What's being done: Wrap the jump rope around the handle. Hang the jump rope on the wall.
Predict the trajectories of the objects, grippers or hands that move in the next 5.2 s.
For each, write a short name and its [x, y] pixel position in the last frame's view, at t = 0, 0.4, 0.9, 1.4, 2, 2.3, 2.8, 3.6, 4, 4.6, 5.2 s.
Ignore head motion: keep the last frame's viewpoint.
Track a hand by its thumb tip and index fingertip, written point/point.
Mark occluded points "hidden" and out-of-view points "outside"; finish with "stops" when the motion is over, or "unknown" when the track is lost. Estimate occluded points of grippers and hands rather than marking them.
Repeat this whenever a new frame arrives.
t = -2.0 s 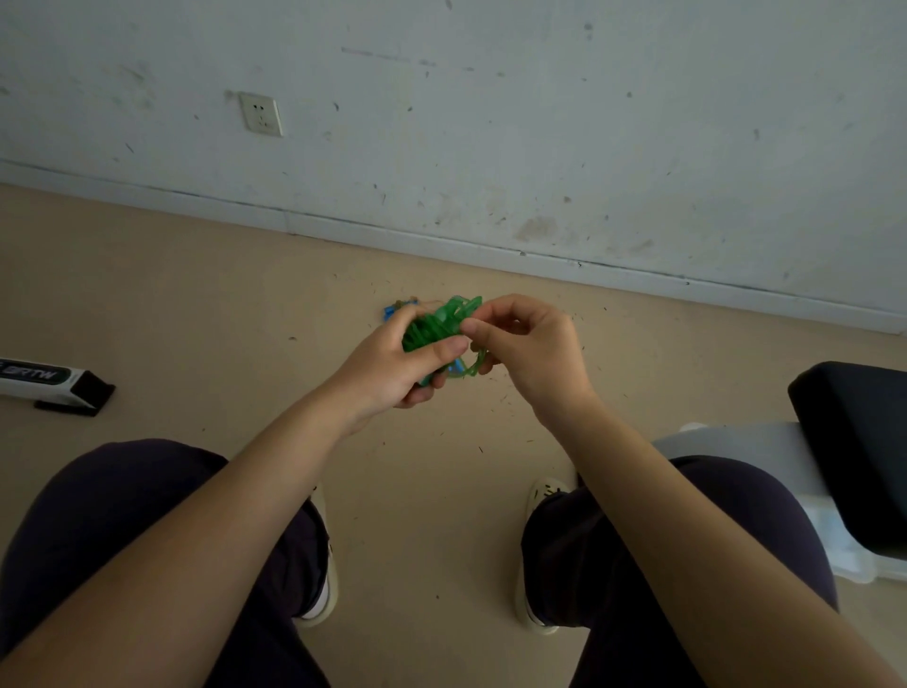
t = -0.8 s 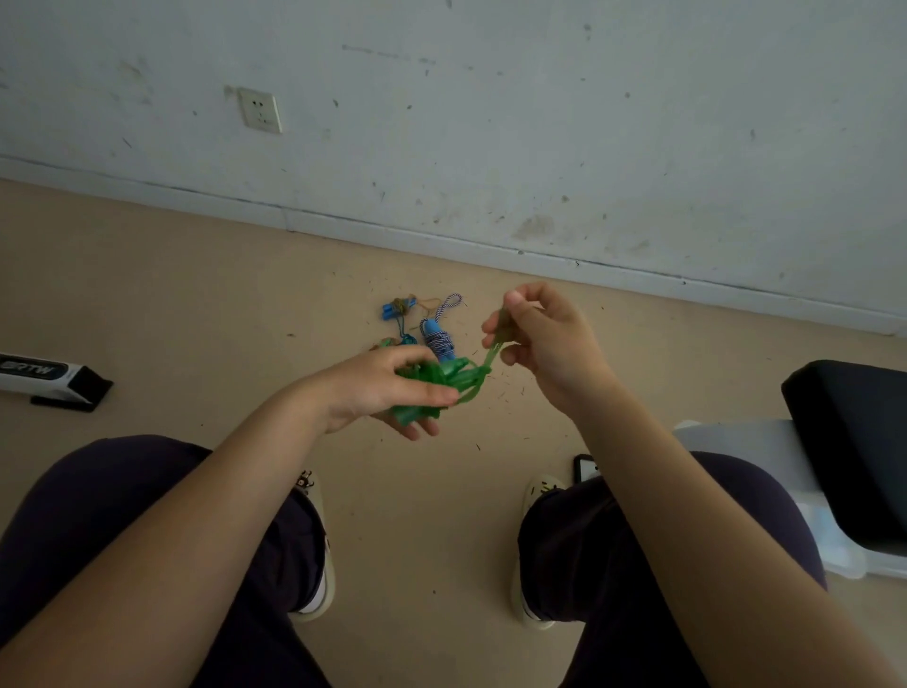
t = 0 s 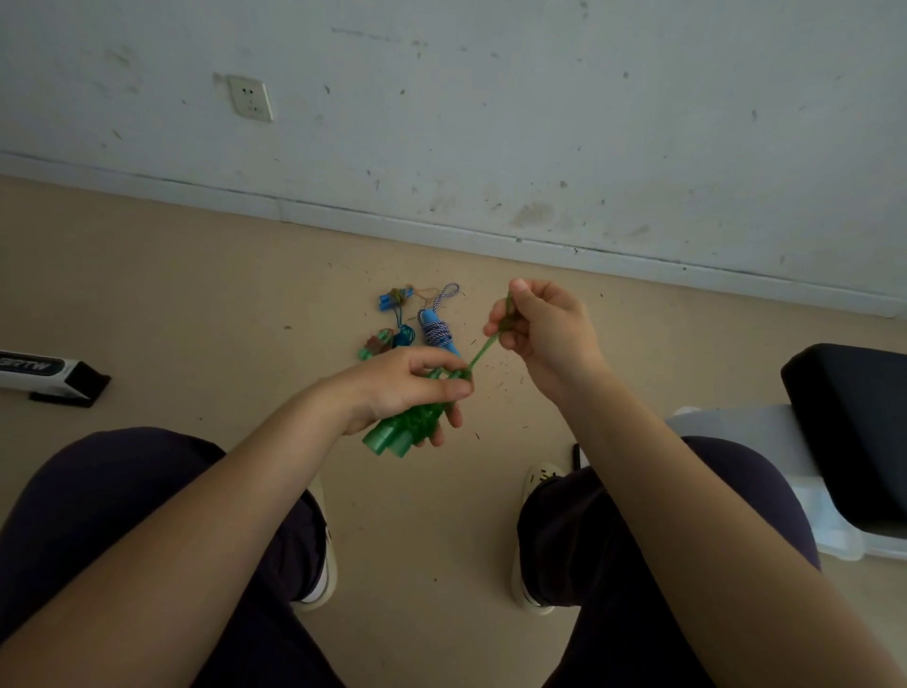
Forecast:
green jump rope with green handles: [414, 418] [407, 424] [370, 346] [379, 297] [373, 341] [371, 286] outside hidden outside outside outside
dark blue jump rope with green handles: [404, 336] [404, 336] [404, 336] [404, 336] [400, 348] [415, 295] outside hidden outside outside outside
red jump rope with green handles: [376, 345] [376, 345] hidden hidden [389, 329] [389, 279] outside hidden outside outside outside
left hand: [470, 387]/[473, 381] [466, 386]/[471, 398] [425, 327]/[422, 322] [401, 297]/[391, 306] [387, 333]/[376, 334] [393, 280]/[399, 285] outside unknown
right hand: [516, 285]/[511, 294] [496, 291]/[497, 299] [517, 217]/[521, 227] [446, 264]/[455, 276] [395, 331]/[402, 337] [402, 279]/[405, 281] outside unknown

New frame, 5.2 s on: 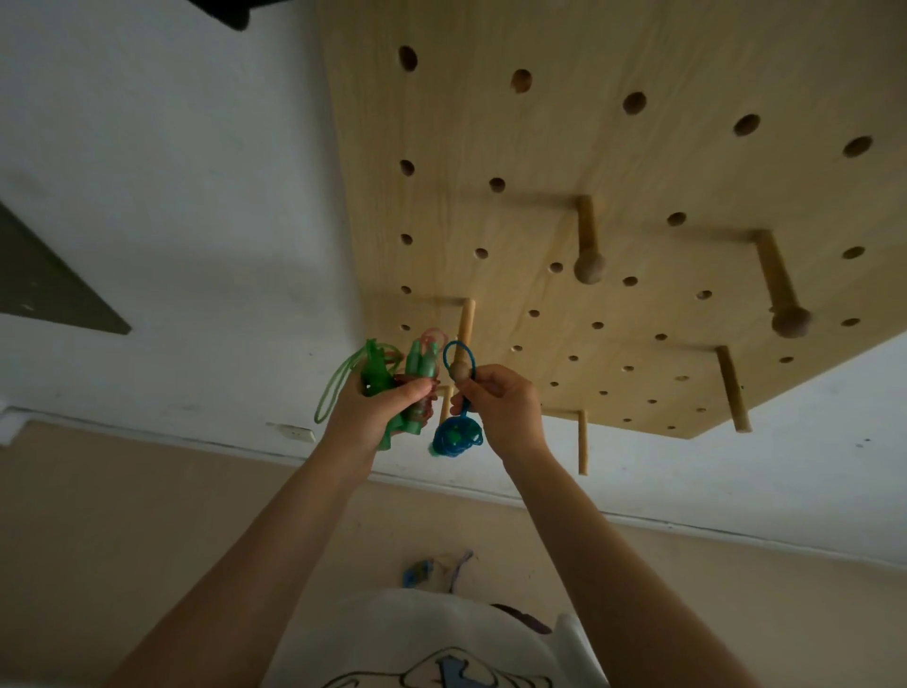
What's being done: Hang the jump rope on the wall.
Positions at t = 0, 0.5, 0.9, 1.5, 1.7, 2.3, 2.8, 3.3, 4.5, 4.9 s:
green jump rope with green handles: [377, 383] [402, 378] [396, 398] [394, 406] [394, 396] [380, 396] [388, 400] [412, 377] [429, 378] [437, 406]
red jump rope with green handles: [419, 387] [441, 395] [434, 415] [426, 420] [425, 421] [412, 432] [453, 450] [443, 431] hidden hidden
left hand: [432, 386]/[415, 372] [452, 404]/[429, 359] [443, 432]/[426, 383] [439, 448]/[433, 382] [442, 428]/[425, 374] [421, 430]/[408, 382] [430, 424]/[414, 386] [449, 393]/[431, 358] [459, 376]/[459, 369] [446, 341]/[462, 363]
right hand: [460, 379]/[458, 389] [469, 367]/[467, 360] [487, 369]/[479, 377] [450, 405]/[446, 373] [446, 404]/[447, 399] [490, 376]/[491, 393] [455, 384]/[454, 387] [466, 387]/[461, 388] [443, 345]/[445, 339] [459, 377]/[464, 381]

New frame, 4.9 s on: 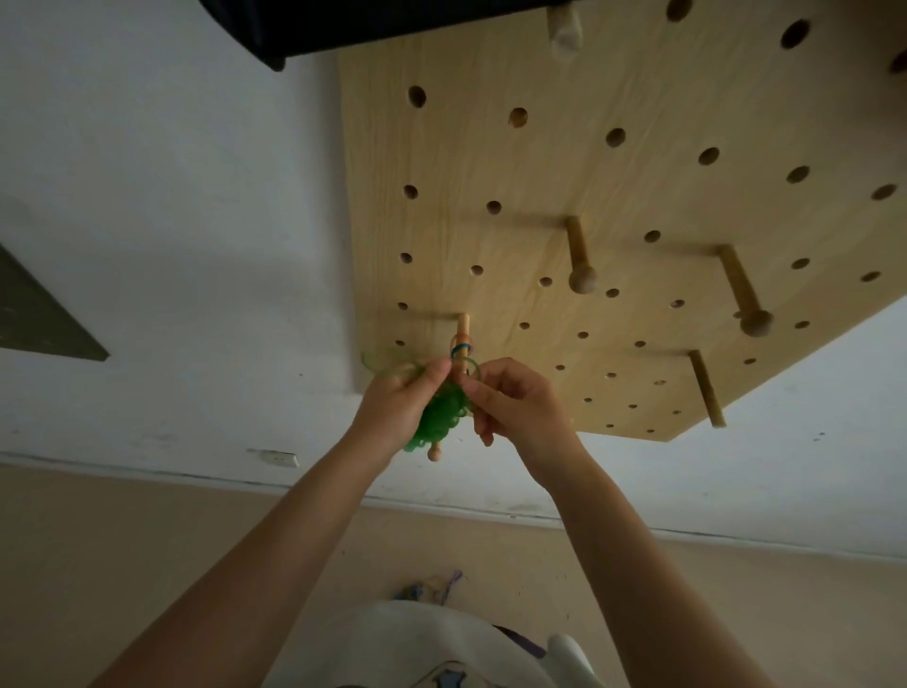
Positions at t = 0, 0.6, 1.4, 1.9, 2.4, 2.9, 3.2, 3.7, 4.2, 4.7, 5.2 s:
green jump rope with green handles: [438, 416] [452, 473] [453, 429] [441, 419] stops
striped jump rope with blue handles: hidden hidden [445, 638] [445, 638] [445, 638] [445, 638] [438, 644] [478, 642] outside [576, 588] [599, 478]
tan jump rope with blue handles: [411, 592] [411, 592] [411, 592] [411, 592] [411, 592] [411, 592] [413, 592] [449, 606] [495, 585] [526, 547] [511, 413]
left hand: [450, 351]/[466, 372] [489, 409]/[492, 440] [462, 365]/[453, 368] [451, 343]/[450, 349] [458, 610]/[453, 620] [425, 628]/[416, 607] [424, 602]/[414, 579] [466, 591]/[457, 581] [539, 533]/[540, 530] [583, 489]/[578, 471] [562, 337]/[565, 371]
right hand: [462, 385]/[467, 389] [477, 388]/[472, 405] [472, 374]/[469, 377] [461, 340]/[468, 359] [516, 618]/[519, 630] [452, 638]/[462, 634] [417, 628]/[433, 618] [460, 615]/[465, 591] [518, 559]/[523, 580] [576, 514]/[569, 526] [656, 355]/[637, 365]

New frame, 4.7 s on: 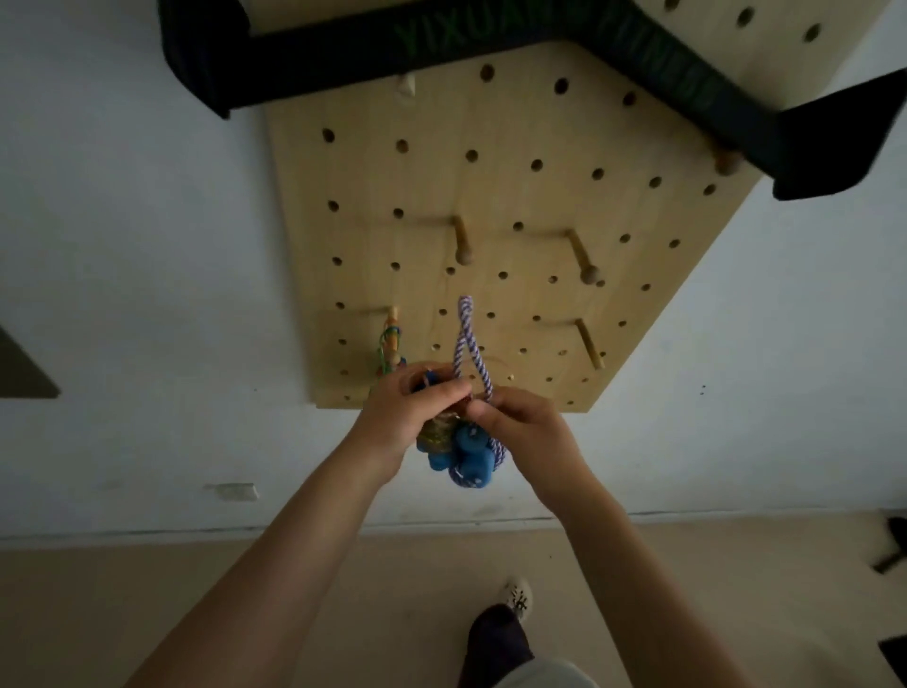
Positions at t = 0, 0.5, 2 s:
striped jump rope with blue handles: [475, 457] [486, 383] [494, 328]
tan jump rope with blue handles: [437, 434] [413, 338] [472, 301]
left hand: [470, 385]/[472, 382] [444, 284]/[444, 300] [469, 244]/[466, 249]
right hand: [467, 402]/[465, 415] [508, 290]/[500, 301] [483, 257]/[477, 244]

